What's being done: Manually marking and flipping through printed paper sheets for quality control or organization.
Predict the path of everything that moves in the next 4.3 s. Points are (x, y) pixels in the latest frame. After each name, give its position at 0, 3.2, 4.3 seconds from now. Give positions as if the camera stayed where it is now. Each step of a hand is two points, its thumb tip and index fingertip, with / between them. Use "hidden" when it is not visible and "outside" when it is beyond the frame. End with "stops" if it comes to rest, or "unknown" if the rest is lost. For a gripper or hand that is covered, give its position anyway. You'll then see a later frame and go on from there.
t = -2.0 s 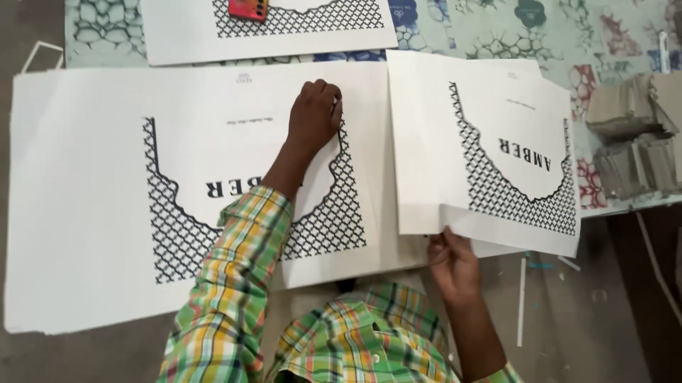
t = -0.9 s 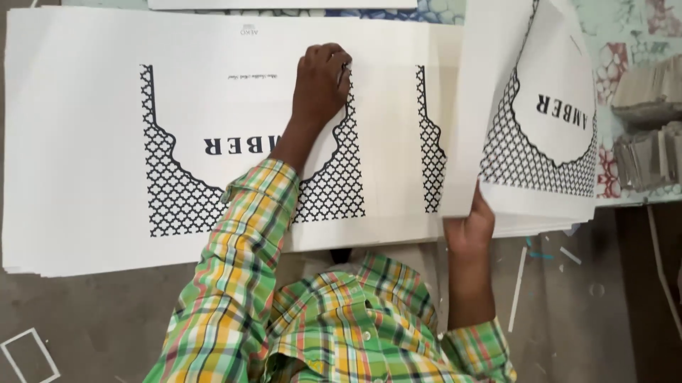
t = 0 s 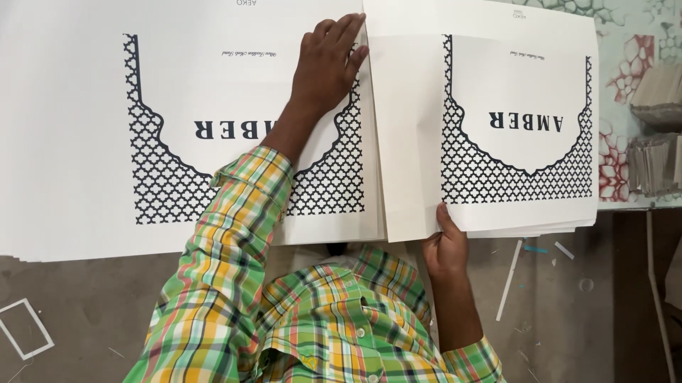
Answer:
white AMBER printed sheet: (490, 117) (489, 103) (502, 112)
left hand: (363, 49)/(359, 14) (364, 39)/(346, 35) (364, 39)/(366, 5)
right hand: (445, 208)/(438, 196) (372, 225)/(373, 208) (369, 226)/(370, 211)

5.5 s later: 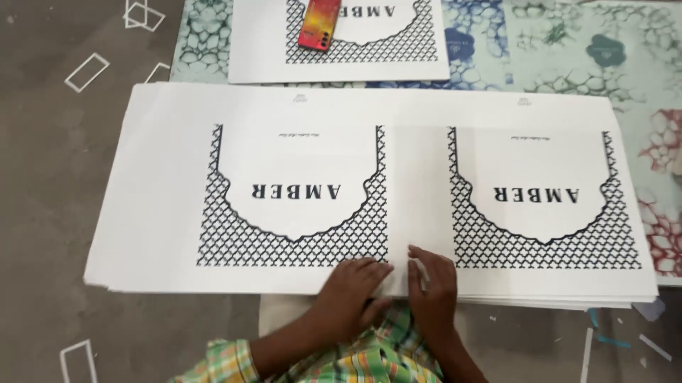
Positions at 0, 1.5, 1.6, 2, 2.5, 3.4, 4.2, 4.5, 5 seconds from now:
white AMBER printed sheet: (343, 21) hidden hidden (269, 157) (267, 186) (257, 184) stops
right hand: (410, 265)/(410, 253) (396, 251)/(395, 243) (398, 251)/(397, 243) (411, 246)/(412, 236) (399, 224)/(411, 201) (371, 205)/(384, 177) (376, 199)/(384, 179) (380, 132)/(382, 122) (368, 125)/(368, 128)

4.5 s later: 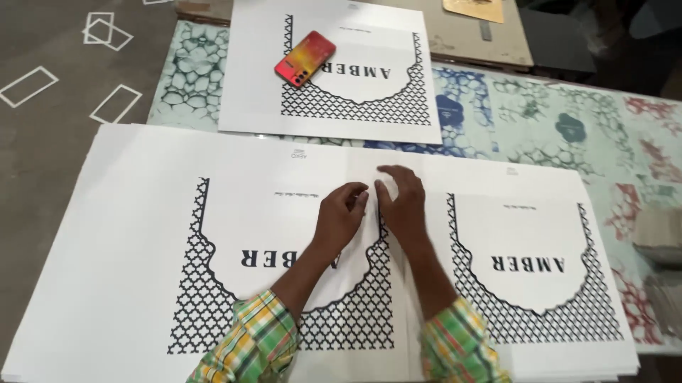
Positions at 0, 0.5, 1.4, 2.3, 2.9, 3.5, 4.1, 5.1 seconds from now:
left hand: (367, 197)/(366, 190) (361, 192)/(355, 184) (353, 190)/(353, 186) (356, 196)/(356, 185) (356, 197)/(356, 185) (357, 198)/(356, 192) (360, 201)/(358, 201) (361, 202)/(358, 203)
right hand: (374, 191)/(376, 181) (360, 183)/(361, 185) (354, 190)/(354, 189) (354, 191)/(355, 190) (354, 191)/(353, 191) (352, 198)/(352, 194) (346, 207)/(348, 197) (348, 207)/(348, 198)

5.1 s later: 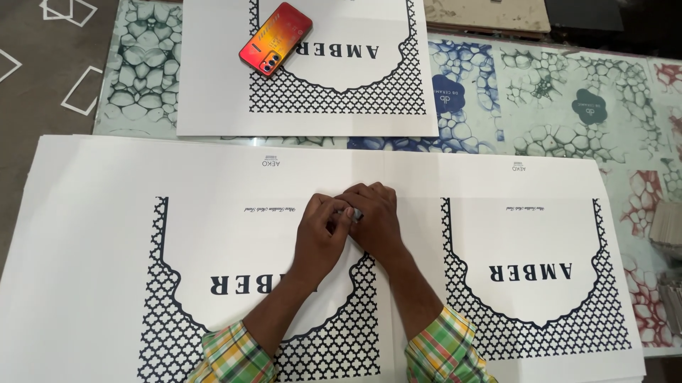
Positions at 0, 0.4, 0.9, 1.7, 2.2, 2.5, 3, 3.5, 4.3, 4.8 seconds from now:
left hand: (351, 211)/(349, 211) (350, 211)/(348, 211) (353, 213)/(351, 211) (353, 214)/(351, 213) (351, 216)/(349, 214) (347, 216)/(346, 216) (348, 215)/(347, 214) (351, 214)/(349, 212) (350, 211)/(348, 210) (344, 207)/(345, 195)
right hand: (339, 213)/(338, 204) (339, 214)/(338, 203) (340, 215)/(341, 206) (339, 216)/(342, 207) (338, 218)/(339, 209) (335, 217)/(335, 208) (337, 216)/(338, 208) (339, 216)/(340, 206) (339, 213)/(340, 204) (362, 178)/(369, 160)

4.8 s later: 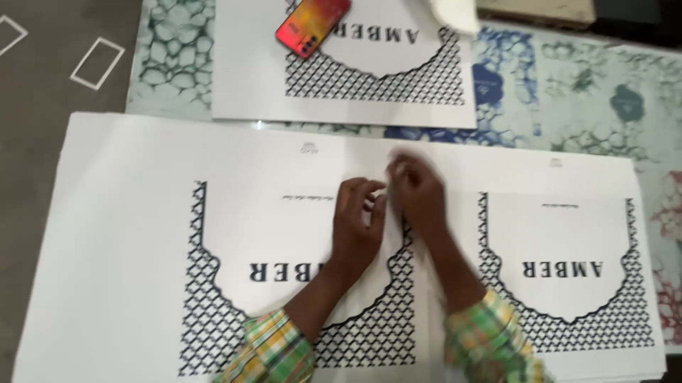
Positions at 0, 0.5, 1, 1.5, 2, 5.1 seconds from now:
white AMBER printed sheet: (346, 37) (363, 51) (616, 96) (604, 274) (545, 278) (531, 285)
left hand: (381, 199)/(383, 187) (404, 219)/(406, 212) (401, 213)/(403, 208) (398, 212)/(404, 180) (399, 205)/(401, 176) unknown
right hand: (392, 169)/(399, 150) (426, 31)/(436, 20) (641, 131)/(648, 110) (522, 323)/(513, 317) (479, 351)/(471, 338) outside/(435, 376)

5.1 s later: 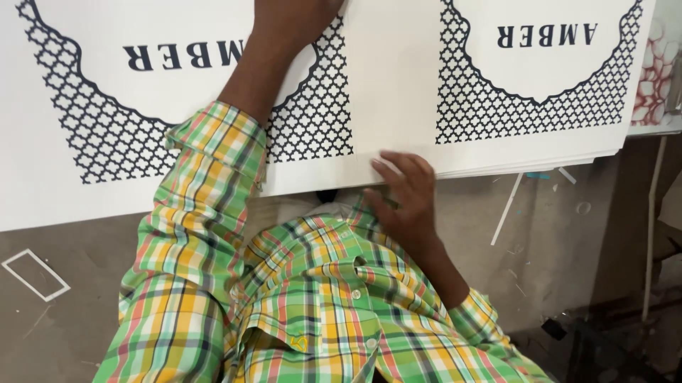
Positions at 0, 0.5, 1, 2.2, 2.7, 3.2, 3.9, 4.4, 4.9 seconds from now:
white AMBER printed sheet: (501, 37) (493, 38) (498, 36) (518, 46) stops
right hand: (366, 192)/(376, 166) (351, 190)/(359, 161) (350, 188)/(359, 162) (352, 190)/(358, 165) (364, 175)/(366, 153) (358, 179)/(363, 157) (355, 171)/(359, 149) (355, 169)/(358, 148) (363, 169)/(366, 149)

